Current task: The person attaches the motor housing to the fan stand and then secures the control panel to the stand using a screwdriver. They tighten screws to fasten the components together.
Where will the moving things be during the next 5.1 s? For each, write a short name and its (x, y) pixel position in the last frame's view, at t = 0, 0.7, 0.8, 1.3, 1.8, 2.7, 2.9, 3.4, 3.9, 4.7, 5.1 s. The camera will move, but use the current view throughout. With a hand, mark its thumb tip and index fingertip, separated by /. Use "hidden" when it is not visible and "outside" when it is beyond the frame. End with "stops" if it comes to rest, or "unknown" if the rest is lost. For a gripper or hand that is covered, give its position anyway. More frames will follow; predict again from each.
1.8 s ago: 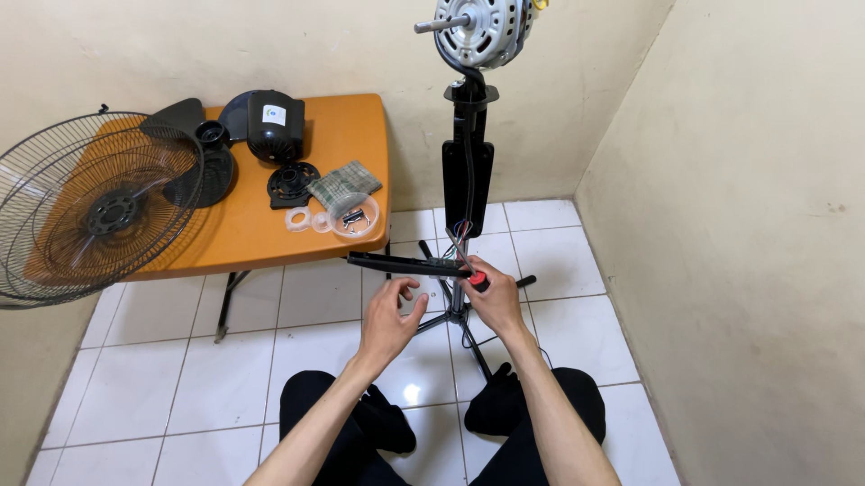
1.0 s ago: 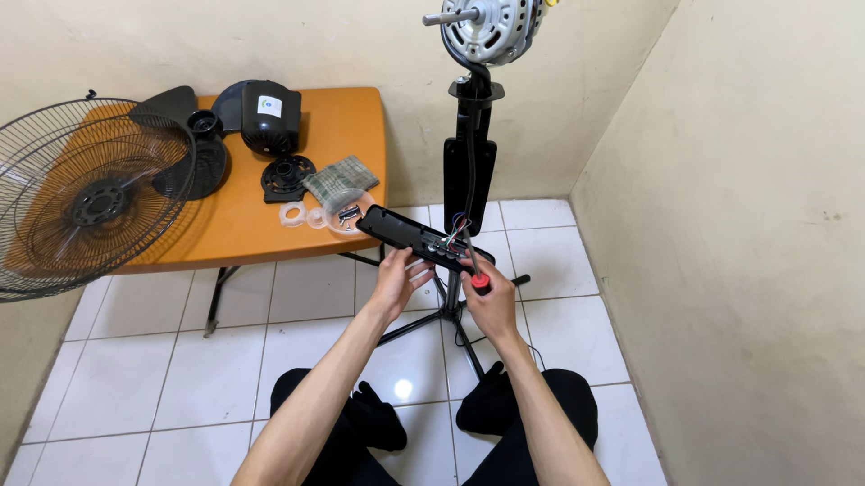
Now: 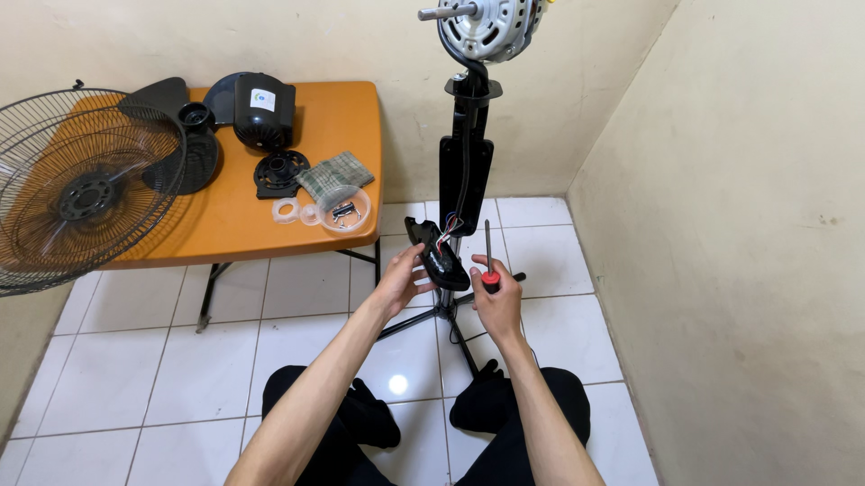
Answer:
red and black screwdriver: (491, 274) (507, 283) (482, 283) (399, 257) (391, 239) (384, 227) (385, 225) (385, 225) (384, 226) (373, 272) (436, 302)
small metal screw: hidden hidden hidden hidden hidden hidden hidden hidden hidden (339, 214) (372, 242)
left hand: (421, 245)/(431, 249) (395, 265)/(377, 240) (380, 263)/(362, 239) (335, 239)/(329, 222) (337, 221)/(339, 206) (330, 219)/(337, 203) (333, 218)/(338, 209) (334, 214)/(341, 203) (336, 225)/(336, 221) (331, 219)/(336, 213) (361, 246)/(372, 240)
right hand: (471, 270)/(472, 258) (481, 266)/(487, 261) (451, 271)/(456, 268) (388, 265)/(394, 250) (378, 248)/(393, 229) (375, 236)/(385, 220) (375, 234)/(385, 218) (376, 234)/(385, 218) (375, 235)/(384, 219) (366, 288)/(374, 260) (435, 321)/(436, 289)

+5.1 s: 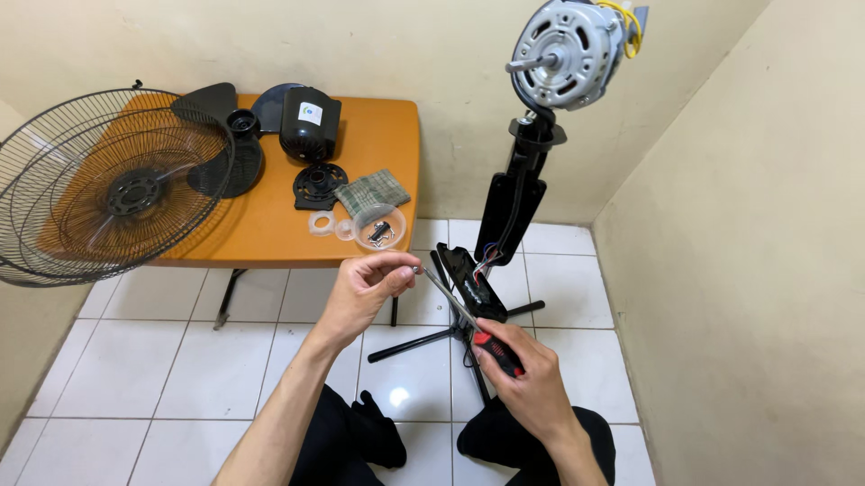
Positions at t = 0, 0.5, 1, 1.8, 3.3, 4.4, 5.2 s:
red and black screwdriver: (480, 335) (514, 372) (518, 374) (535, 363) (548, 334) (534, 294) (531, 296)
black control panel cover: (472, 283) (472, 283) (472, 283) (472, 283) (443, 228) (459, 223) (465, 223)
small metal screw: (419, 269) (447, 295) (454, 303) (476, 289) (474, 255) (475, 250) hidden
left hand: (409, 272)/(418, 266) (441, 297)/(450, 289) (449, 309)/(454, 296) (453, 284)/(451, 259) (469, 269)/(446, 236) (471, 272)/(456, 231) (467, 249)/(459, 232)
right hand: (478, 354)/(481, 322) (512, 390)/(513, 355) (518, 393)/(516, 357) (532, 376)/(536, 348) (550, 357)/(557, 329) (542, 314)/(548, 297) (545, 322)/(553, 303)

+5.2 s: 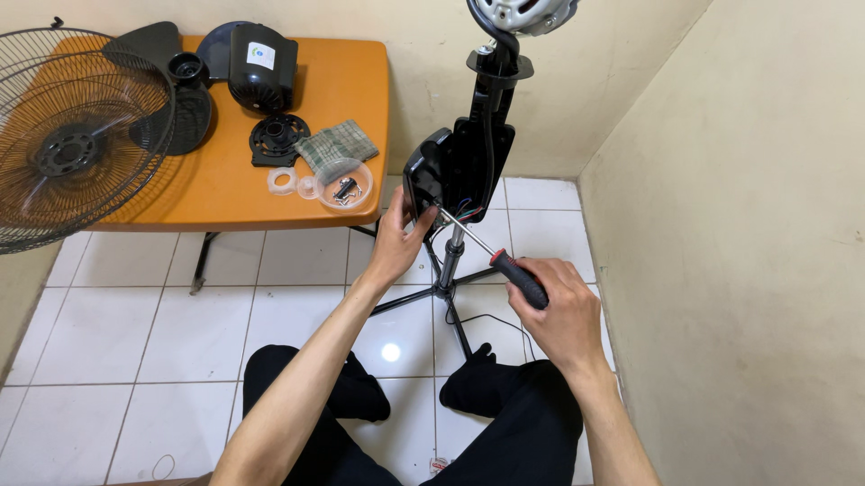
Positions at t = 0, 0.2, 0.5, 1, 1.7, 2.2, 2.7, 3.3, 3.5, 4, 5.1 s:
red and black screwdriver: (499, 258) (498, 261) (485, 273) (474, 286) (472, 289) (473, 294) (470, 297) (465, 298) (467, 299) (464, 301) (459, 300)
black control panel cover: (430, 180) (435, 181) (434, 189) (436, 197) (436, 202) (439, 203) (431, 206) (433, 211) (431, 212) (431, 216) (425, 212)
left hand: (435, 209)/(427, 190) (434, 210)/(427, 188) (433, 210)/(426, 194) (428, 218)/(423, 187) (429, 218)/(427, 187) (430, 226)/(425, 191) (423, 228)/(422, 204) (417, 232)/(421, 201) (417, 233)/(420, 203) (417, 235)/(422, 199) (410, 235)/(413, 205)
right hand: (513, 284)/(522, 265) (505, 283)/(516, 262) (489, 297)/(501, 283) (476, 306)/(481, 298) (471, 305)/(479, 299) (473, 306)/(473, 303) (470, 305)/(468, 304) (472, 302)/(462, 302) (463, 311)/(471, 305) (464, 309)/(463, 308) (468, 302)/(453, 309)

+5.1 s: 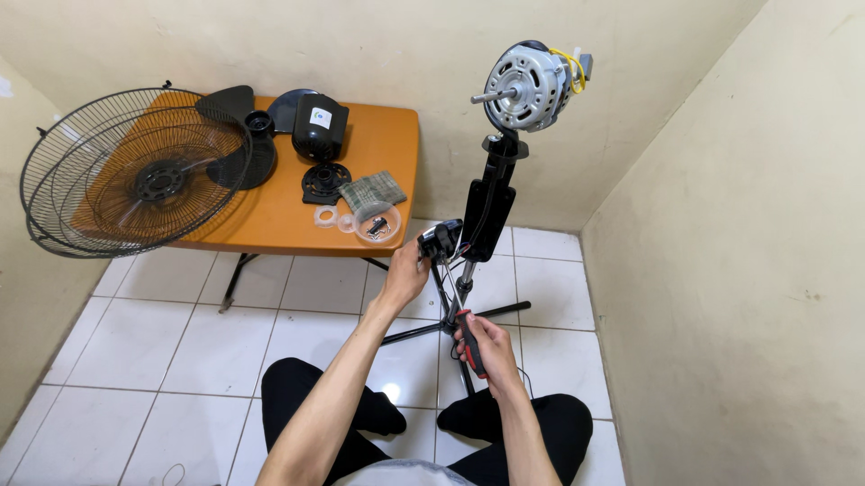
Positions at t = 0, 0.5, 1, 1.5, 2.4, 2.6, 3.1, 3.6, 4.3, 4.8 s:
black control panel cover: (439, 242) (444, 239) (450, 246) (455, 241) (455, 240) (455, 241) (458, 242) (454, 239) (462, 241) (464, 245)
left hand: (425, 259)/(430, 235) (428, 258)/(431, 231) (428, 258)/(437, 232) (427, 259)/(441, 233) (428, 259)/(439, 233) (426, 257)/(440, 233) (428, 260)/(443, 236) (429, 257)/(439, 237) (432, 259)/(445, 234) (433, 261)/(449, 236)
right hand: (470, 316)/(456, 323) (469, 316)/(461, 320) (467, 321)/(470, 318) (463, 319)/(451, 320) (444, 327)/(455, 321) (454, 327)/(452, 321) (455, 331)/(462, 322) (448, 333)/(458, 327) (458, 332)/(467, 323) (468, 329)/(466, 328)

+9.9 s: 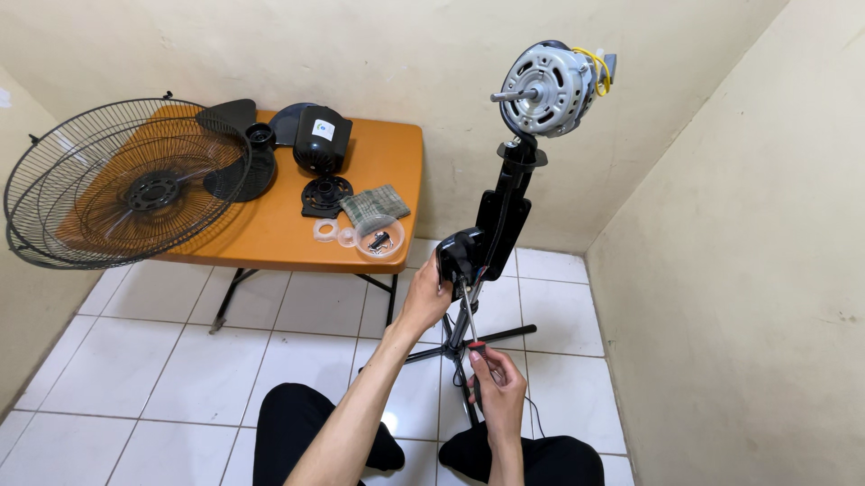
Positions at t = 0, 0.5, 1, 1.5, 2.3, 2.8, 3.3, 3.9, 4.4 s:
right hand: (474, 354)/(475, 349) (472, 360)/(487, 346) (474, 359)/(477, 349) (473, 358)/(471, 351) (462, 355)/(477, 342) (478, 353)/(483, 342) (480, 353)/(490, 341) (472, 345)/(478, 333) (474, 336)/(477, 328)

